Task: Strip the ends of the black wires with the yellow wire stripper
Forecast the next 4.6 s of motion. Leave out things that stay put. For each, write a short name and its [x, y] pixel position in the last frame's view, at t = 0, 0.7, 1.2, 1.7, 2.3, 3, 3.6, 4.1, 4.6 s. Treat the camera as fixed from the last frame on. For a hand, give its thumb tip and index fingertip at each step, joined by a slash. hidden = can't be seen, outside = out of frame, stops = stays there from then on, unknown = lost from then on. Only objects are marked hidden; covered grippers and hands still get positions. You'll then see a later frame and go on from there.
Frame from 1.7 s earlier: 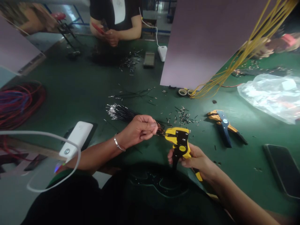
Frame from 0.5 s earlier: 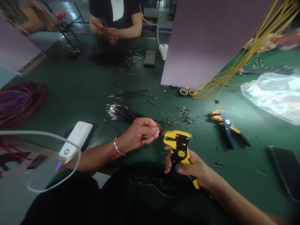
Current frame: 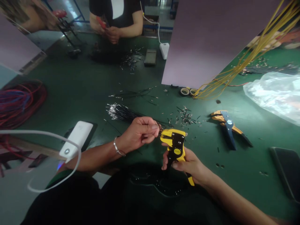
yellow and black wire stripper: [177, 149] [178, 146] [181, 142] [182, 144] [182, 145] [184, 147] [185, 149] [188, 147] [189, 143]
small bunch of black wires: [153, 134] [153, 133] [153, 133] [149, 128] [150, 129] [152, 129] [152, 129] [153, 130] [155, 131]
left hand: [159, 127]/[154, 133] [161, 128]/[155, 135] [160, 128]/[154, 135] [155, 121]/[149, 126] [156, 121]/[149, 125] [157, 121]/[151, 126] [157, 121]/[151, 125] [158, 122]/[152, 127] [161, 126]/[155, 129]
right hand: [172, 166]/[163, 145] [170, 162]/[166, 148] [172, 157]/[169, 143] [175, 161]/[168, 145] [175, 161]/[169, 147] [174, 162]/[171, 152] [173, 162]/[173, 157] [174, 158]/[177, 156] [176, 151]/[180, 152]

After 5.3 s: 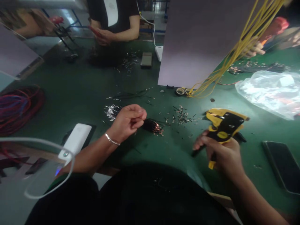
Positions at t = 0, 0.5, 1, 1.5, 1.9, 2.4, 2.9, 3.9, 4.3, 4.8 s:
yellow and black wire stripper: [222, 133] [176, 137] [171, 137] [171, 138] [173, 139] [175, 140] [175, 142] [176, 144] stops
small bunch of black wires: [139, 119] [150, 124] [152, 125] [153, 125] [149, 127] [149, 128] stops
left hand: [145, 113]/[139, 117] [158, 117]/[150, 123] [160, 119]/[155, 124] [160, 119]/[153, 125] [157, 118]/[152, 120] [158, 119]/[155, 122] [158, 119]/[154, 122] [160, 123]/[153, 126] stops
right hand: [198, 137]/[199, 137] [168, 147]/[166, 139] [163, 146]/[162, 138] [163, 146]/[161, 140] [166, 151]/[162, 143] [168, 153]/[164, 148] [166, 155]/[165, 151] [166, 155]/[166, 152] [165, 153]/[166, 152] [164, 155]/[165, 154]

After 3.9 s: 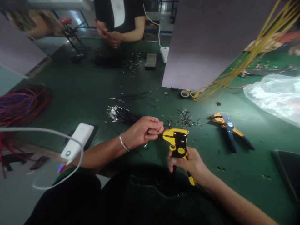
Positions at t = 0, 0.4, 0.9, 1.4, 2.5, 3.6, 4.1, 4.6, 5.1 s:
yellow and black wire stripper: [180, 148] [179, 148] [179, 150] [177, 147] [180, 143] [179, 147] [180, 148] [180, 150] [177, 154]
left hand: [165, 125]/[157, 128] [164, 125]/[156, 127] [165, 125]/[157, 127] [165, 126]/[156, 128] [160, 119]/[154, 123] [164, 125]/[157, 128] stops
right hand: [170, 159]/[170, 156] [169, 157]/[170, 155] [167, 160]/[169, 158] [168, 155]/[170, 153] [171, 152]/[170, 149] [169, 157]/[169, 156] [169, 159]/[171, 156] [169, 158]/[172, 157] [171, 162]/[172, 162]

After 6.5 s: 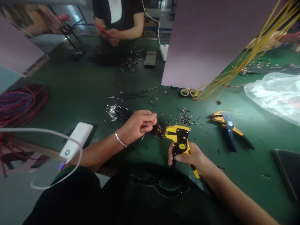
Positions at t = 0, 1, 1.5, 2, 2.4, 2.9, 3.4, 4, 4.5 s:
yellow and black wire stripper: [182, 144] [178, 147] [178, 146] [179, 145] [187, 137] [186, 140] [172, 151] stops
small bunch of black wires: [149, 125] [153, 132] [152, 131] [153, 132] [154, 131] [154, 126] [155, 128] [158, 132] [160, 135]
left hand: [158, 116]/[150, 121] [164, 123]/[155, 127] [164, 123]/[155, 127] [165, 125]/[156, 129] [163, 126]/[156, 132] [163, 121]/[155, 128] [163, 122]/[157, 129] [167, 129]/[161, 135] [169, 132]/[162, 137]
right hand: [174, 158]/[170, 152] [168, 158]/[169, 156] [168, 156]/[170, 155] [169, 152]/[171, 152] [178, 147]/[181, 147] [175, 148]/[176, 145] [168, 159]/[170, 162] [173, 140]/[172, 146] [165, 141]/[162, 143]

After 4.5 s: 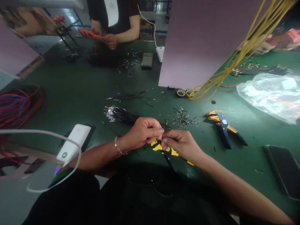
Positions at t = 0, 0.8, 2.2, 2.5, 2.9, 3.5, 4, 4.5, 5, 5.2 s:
small bunch of black wires: [158, 134] [160, 137] [162, 139] [162, 140] [153, 130] [157, 134] [161, 140] [160, 136] [154, 128] [153, 128]
left hand: [166, 131]/[160, 137] [169, 134]/[160, 138] [171, 139]/[161, 141] [171, 140]/[160, 142] [161, 126]/[153, 131] [163, 130]/[156, 134] [169, 140]/[161, 144] [165, 134]/[157, 138] [160, 125]/[151, 130] [160, 125]/[152, 129]
right hand: [163, 140]/[161, 142] [162, 146]/[163, 149] [168, 141]/[172, 150] [168, 142]/[172, 150] [175, 130]/[171, 135] [163, 141]/[160, 142] [167, 142]/[168, 149] [168, 142]/[168, 147] [183, 129]/[183, 133] [176, 128]/[175, 131]

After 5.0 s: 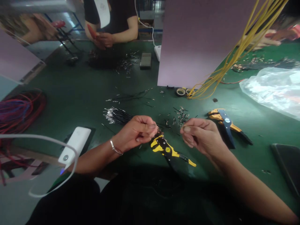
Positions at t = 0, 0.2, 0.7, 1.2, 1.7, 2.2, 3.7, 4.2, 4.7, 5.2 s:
yellow and black wire stripper: [168, 150] [168, 150] [168, 150] [168, 150] [168, 152] [178, 154] [162, 125] [171, 137] [186, 131] [181, 131]
small bunch of black wires: [151, 131] [150, 131] [144, 127] [144, 126] [144, 126] [142, 124] [150, 130] [152, 132] [152, 127] [154, 129]
left hand: [156, 127]/[148, 133] [157, 126]/[149, 131] [151, 120]/[140, 124] [151, 118]/[140, 122] [151, 117]/[142, 121] [150, 116]/[143, 120] [155, 116]/[158, 121] [161, 129]/[161, 132] [158, 121]/[160, 122] [160, 124]/[163, 127]
right hand: [180, 130]/[181, 134] [174, 129]/[174, 132] [187, 116]/[186, 112] [181, 136]/[181, 134] [175, 160]/[172, 150] [190, 155]/[174, 150] [162, 138]/[166, 122] [166, 152]/[158, 142] [174, 141]/[170, 130] [174, 139]/[170, 134]

